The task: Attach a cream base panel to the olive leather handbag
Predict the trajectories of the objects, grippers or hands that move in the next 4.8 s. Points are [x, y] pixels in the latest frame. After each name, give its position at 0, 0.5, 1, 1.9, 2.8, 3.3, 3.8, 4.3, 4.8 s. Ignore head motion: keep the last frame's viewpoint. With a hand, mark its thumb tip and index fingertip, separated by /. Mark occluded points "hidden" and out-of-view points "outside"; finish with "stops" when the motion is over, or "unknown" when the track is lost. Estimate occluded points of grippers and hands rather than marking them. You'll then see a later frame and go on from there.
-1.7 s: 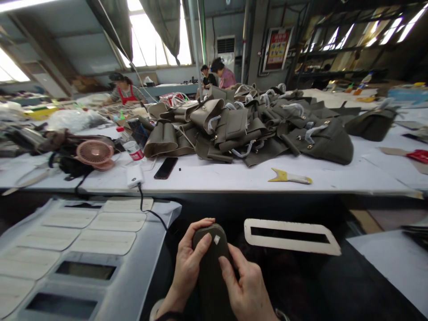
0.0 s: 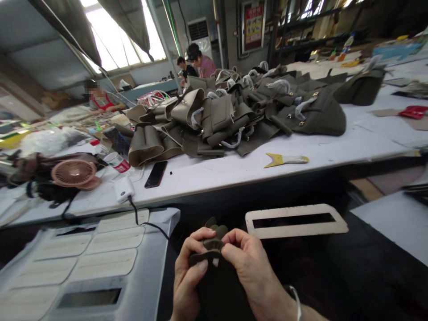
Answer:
olive leather handbag: [218, 278] [221, 276] [223, 277] [218, 279] [210, 288] [200, 302] [185, 305] stops
left hand: [204, 260]/[203, 260] [204, 259]/[202, 259] [208, 256]/[207, 256] [208, 242]/[208, 235] [185, 248]/[185, 243] [167, 264]/[176, 256] [170, 274]/[179, 261] [172, 282]/[172, 272] [177, 282]/[172, 280]
right hand: [222, 252]/[225, 252] [221, 250]/[223, 250] [226, 249]/[227, 248] [218, 246]/[223, 249] [235, 300]/[236, 256] outside/[231, 274] unknown

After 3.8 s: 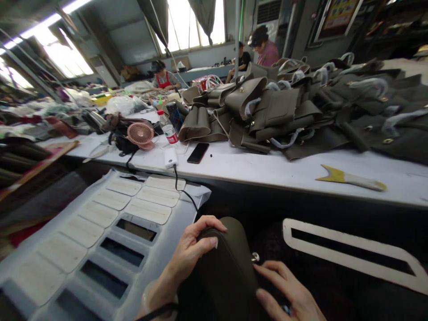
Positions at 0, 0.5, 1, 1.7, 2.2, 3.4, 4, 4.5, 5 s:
olive leather handbag: [226, 270] [228, 270] [230, 272] [232, 270] [235, 271] [220, 248] [262, 266] [269, 260] [261, 269]
left hand: [215, 240]/[223, 233] [217, 247]/[218, 239] [223, 249]/[219, 245] [227, 248]/[221, 243] [228, 248]/[223, 243] [176, 234]/[175, 231] [245, 272]/[245, 247] [257, 240]/[253, 219] [251, 239]/[257, 236]

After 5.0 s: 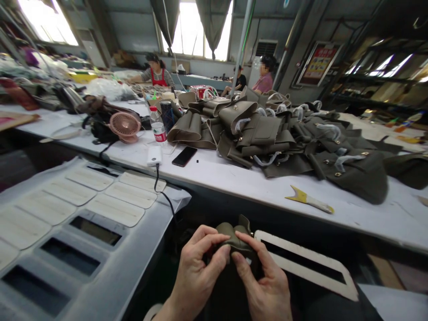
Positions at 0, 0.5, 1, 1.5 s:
right hand: [238, 254]/[239, 238] [239, 251]/[243, 236] [249, 252]/[245, 248] [248, 249]/[245, 248]

